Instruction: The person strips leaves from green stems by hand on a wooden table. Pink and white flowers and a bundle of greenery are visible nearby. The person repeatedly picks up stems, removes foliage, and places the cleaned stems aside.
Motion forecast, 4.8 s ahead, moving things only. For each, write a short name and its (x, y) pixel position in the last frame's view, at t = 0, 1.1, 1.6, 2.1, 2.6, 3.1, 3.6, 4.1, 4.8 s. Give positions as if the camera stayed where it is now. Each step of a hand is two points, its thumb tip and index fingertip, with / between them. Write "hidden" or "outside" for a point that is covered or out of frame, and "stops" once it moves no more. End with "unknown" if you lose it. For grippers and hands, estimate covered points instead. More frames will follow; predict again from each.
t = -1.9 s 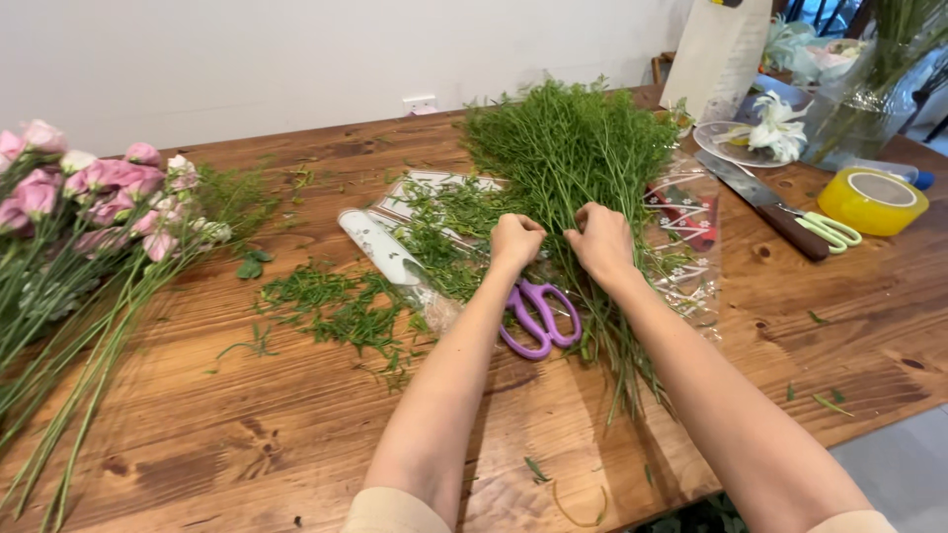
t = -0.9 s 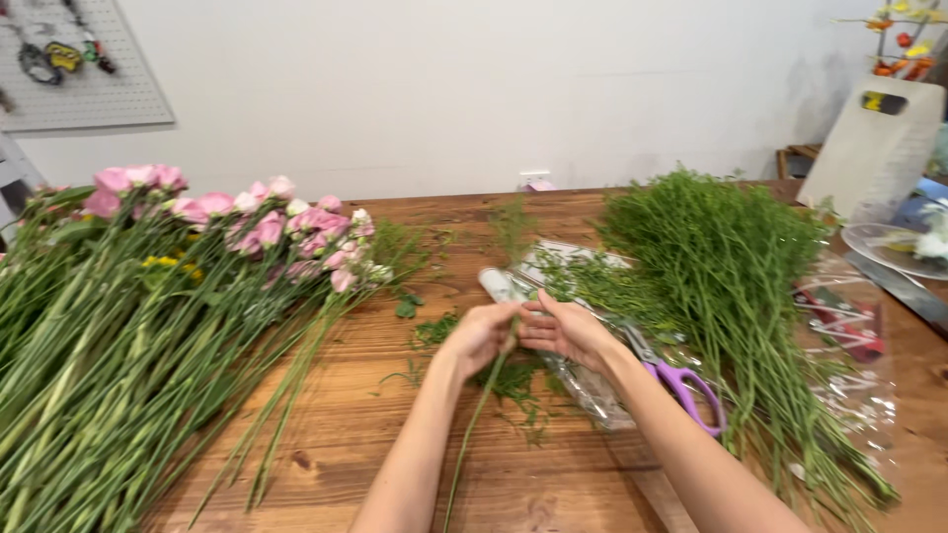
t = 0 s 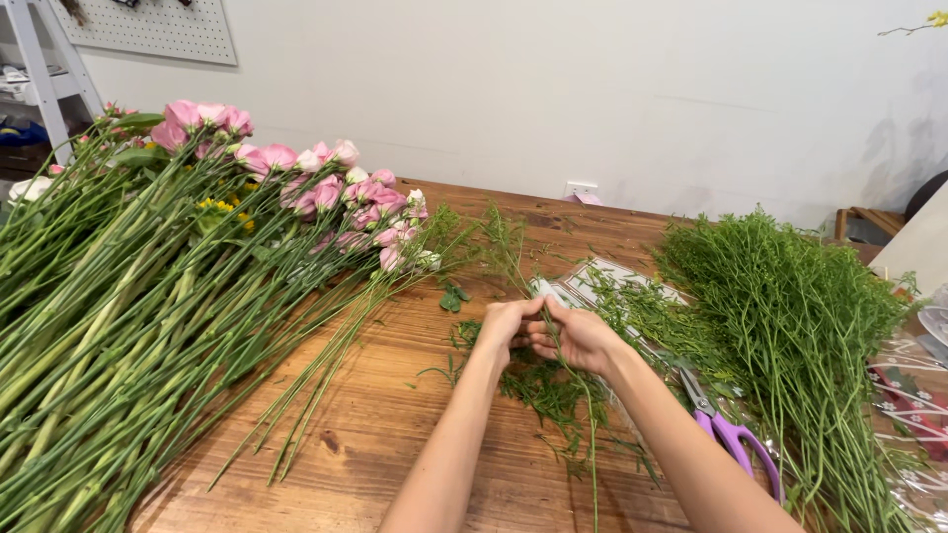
thin leafy green stem: (564, 360) (550, 283) (541, 280) (562, 322) (566, 333) (521, 282) (633, 368) (615, 379) (584, 367)
left hand: (545, 301)/(541, 306) (546, 252)/(559, 273) (508, 236)/(529, 256) (542, 269)/(557, 287) (528, 263)/(543, 279) (495, 236)/(511, 250) (646, 344)/(651, 354) (538, 306)/(540, 304) (542, 338)/(537, 335)
right hand: (546, 296)/(532, 317) (558, 288)/(552, 300) (582, 346)/(570, 347) (564, 317)/(567, 326) (573, 302)/(562, 305) (618, 367)/(622, 385) (591, 289)/(587, 291) (583, 335)/(573, 340) (544, 322)/(548, 319)

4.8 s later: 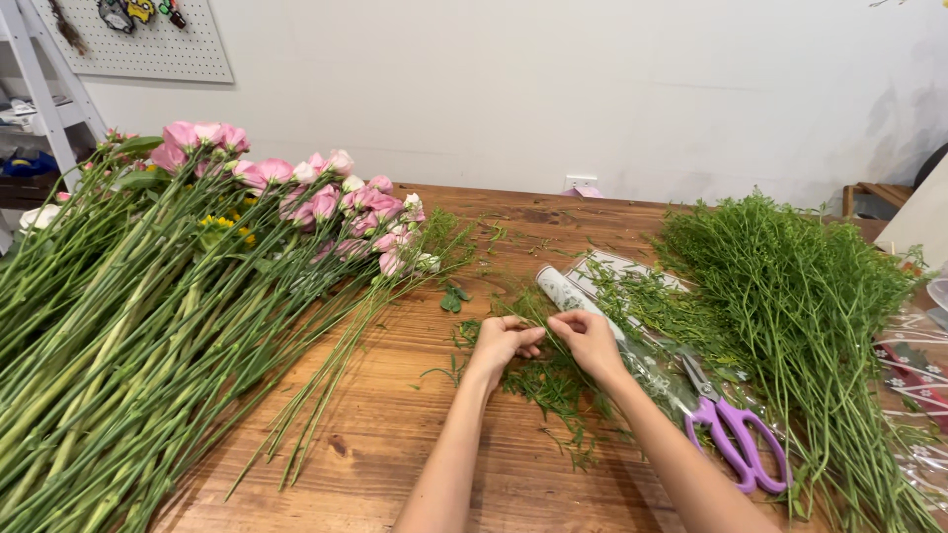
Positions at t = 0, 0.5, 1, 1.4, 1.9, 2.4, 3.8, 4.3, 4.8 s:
thin leafy green stem: (587, 360) (593, 349) (592, 345) (584, 349) (595, 360) (605, 374) (584, 354) (585, 365) (575, 356)
left hand: (544, 333)/(539, 330) (550, 283)/(541, 293) (557, 299)/(555, 295) (542, 298)/(542, 296) (533, 293)/(519, 282) (563, 323)/(566, 331) (541, 294)/(542, 298) (527, 304)/(525, 308) (529, 293)/(531, 296)
right hand: (545, 317)/(549, 314) (565, 309)/(559, 311) (559, 301)/(553, 305) (543, 310)/(539, 311) (559, 318)/(554, 316) (586, 284)/(576, 286) (605, 286)/(606, 276) (564, 365)/(560, 332) (520, 310)/(517, 294)

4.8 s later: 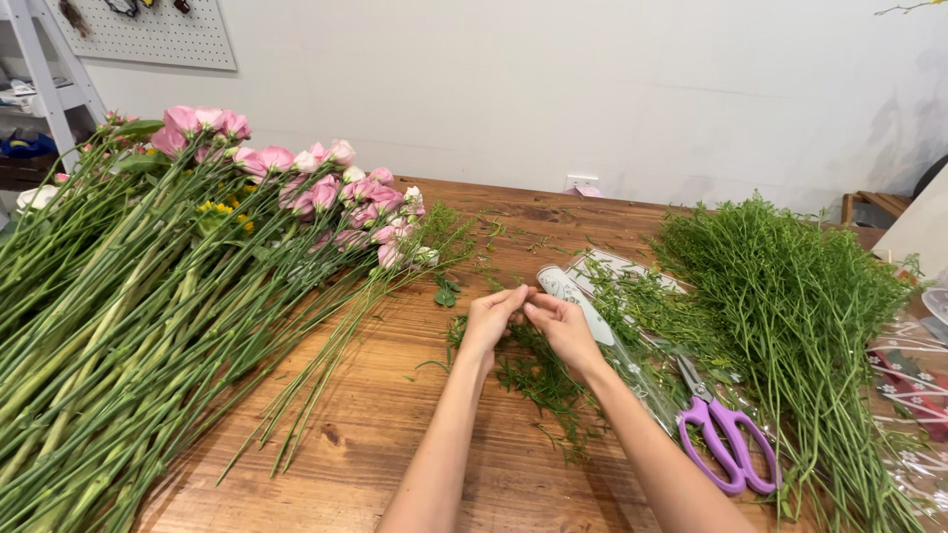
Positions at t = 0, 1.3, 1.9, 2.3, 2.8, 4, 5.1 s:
thin leafy green stem: (572, 352) (558, 362) (579, 368) (583, 367) (604, 373) (589, 351) (592, 358)
left hand: (528, 289)/(530, 292) (502, 290)/(504, 291) (536, 306)/(533, 306) (552, 313)/(548, 310) (559, 328)/(552, 322) (537, 263)/(533, 263) (535, 270)/(535, 265)
right hand: (519, 306)/(516, 290) (523, 337)/(525, 336) (535, 318)/(533, 319) (537, 294)/(536, 291) (568, 258)/(563, 260) (538, 285)/(535, 266) (545, 264)/(541, 254)

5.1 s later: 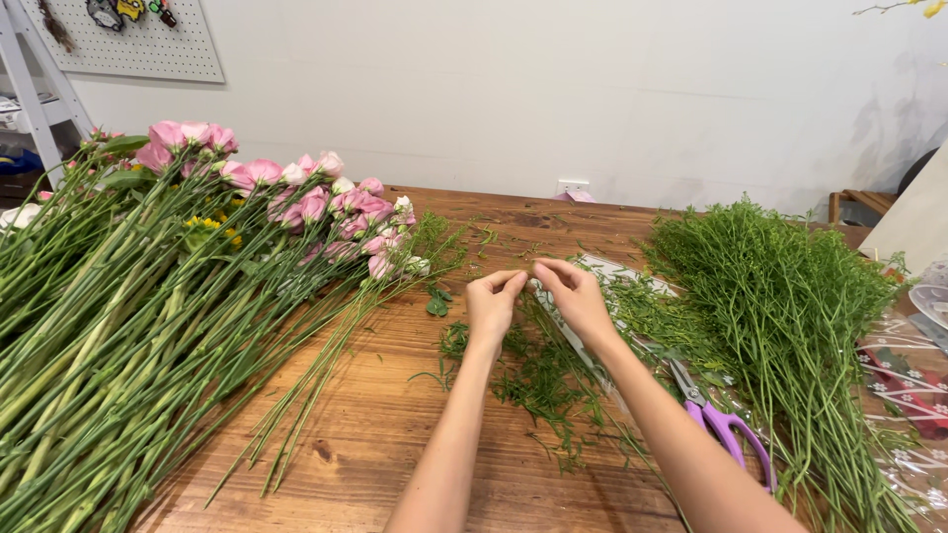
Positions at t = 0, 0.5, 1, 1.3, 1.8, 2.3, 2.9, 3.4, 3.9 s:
thin leafy green stem: (584, 363) (590, 369) (597, 370) (588, 376) (589, 375) (592, 375) (591, 390) (587, 369) (578, 371)
left hand: (525, 276)/(526, 271) (540, 290)/(541, 288) (543, 303)/(543, 301) (531, 294)/(530, 291) (540, 294)/(541, 295) (557, 310)/(560, 311) (540, 313)/(541, 312) (502, 309)/(501, 308) (564, 313)/(558, 319)
right hand: (535, 270)/(530, 260) (537, 267)/(538, 271) (541, 252)/(543, 254) (548, 328)/(553, 323) (536, 285)/(541, 267) (542, 275)/(539, 272) (544, 333)/(552, 323) (569, 320)/(566, 313) (564, 320)/(563, 316)

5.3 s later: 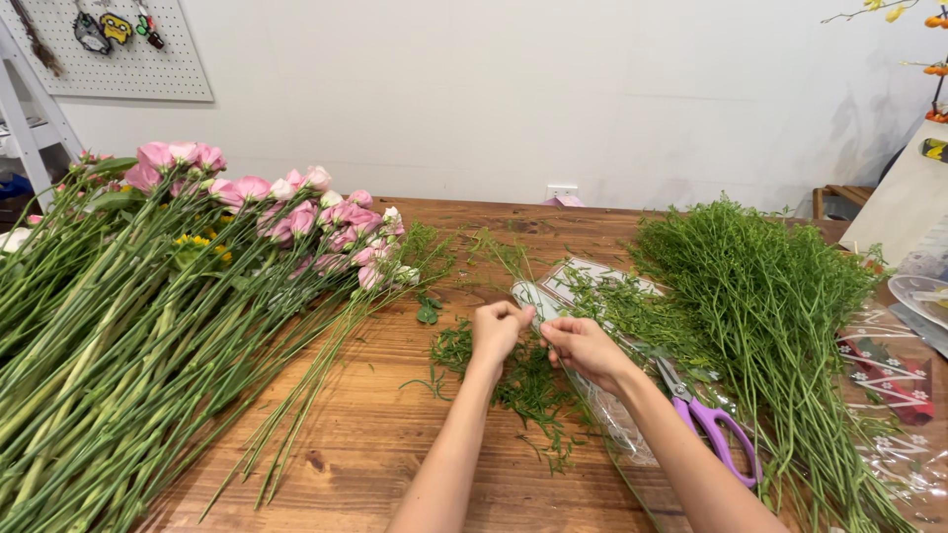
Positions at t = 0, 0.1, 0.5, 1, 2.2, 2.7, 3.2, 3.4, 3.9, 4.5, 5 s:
thin leafy green stem: (572, 378) (573, 380) (574, 381) (574, 380) (578, 384) (568, 385) (577, 394) (579, 375) (581, 402) (576, 392) (573, 388)
left hand: (533, 307)/(531, 316) (515, 295)/(516, 306) (533, 319)/(532, 324) (540, 319)/(529, 310) (545, 335)/(540, 327) (494, 298)/(494, 304) (493, 282)/(505, 290) (493, 281)/(496, 282) (504, 298)/(501, 296) (522, 304)/(517, 300) (528, 317)/(526, 315)
right hand: (541, 326)/(538, 332) (541, 326)/(538, 331) (548, 323)/(543, 329) (549, 324)/(543, 328) (553, 325)/(548, 330) (549, 344)/(542, 351) (564, 363)/(562, 370) (567, 350)/(561, 352) (543, 327)/(540, 312) (514, 290)/(517, 289) (519, 278)/(520, 276)

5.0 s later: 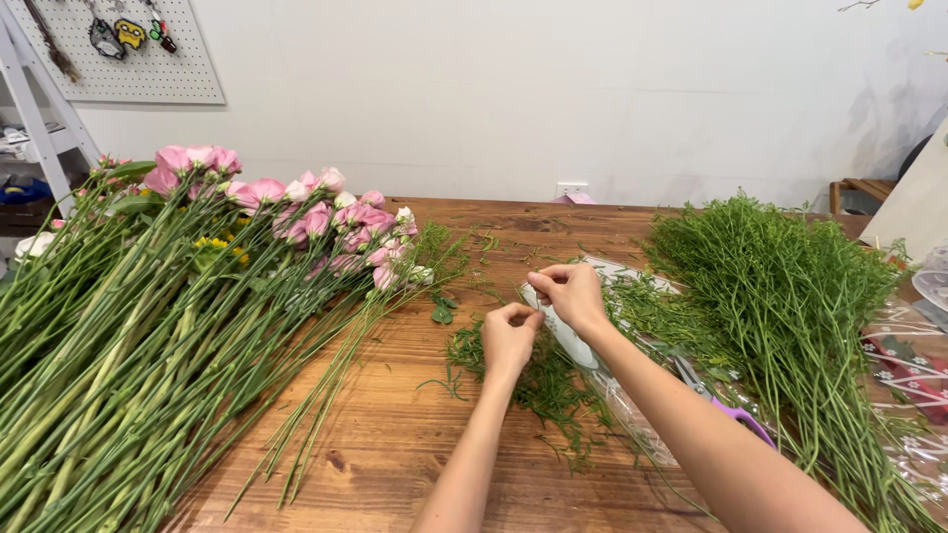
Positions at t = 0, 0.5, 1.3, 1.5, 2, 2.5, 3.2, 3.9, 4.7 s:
thin leafy green stem: (588, 388) (603, 378) (587, 378) (591, 379) (580, 377) (561, 368) (561, 378) (558, 377) (549, 368)
left hand: (541, 317)/(539, 314) (558, 339)/(555, 334) (525, 315)/(527, 326) (478, 306)/(500, 322) (487, 290)/(495, 296) (495, 290)/(497, 290) (484, 299)/(488, 308) (479, 294)/(480, 307) (487, 287)/(487, 290)
right hand: (532, 277)/(533, 275) (550, 258)/(554, 259) (562, 347)/(560, 347) (568, 345)/(567, 347) (566, 380)/(563, 375) (488, 311)/(484, 294) (504, 334)/(503, 334) (521, 328)/(518, 323) (484, 307)/(485, 287)

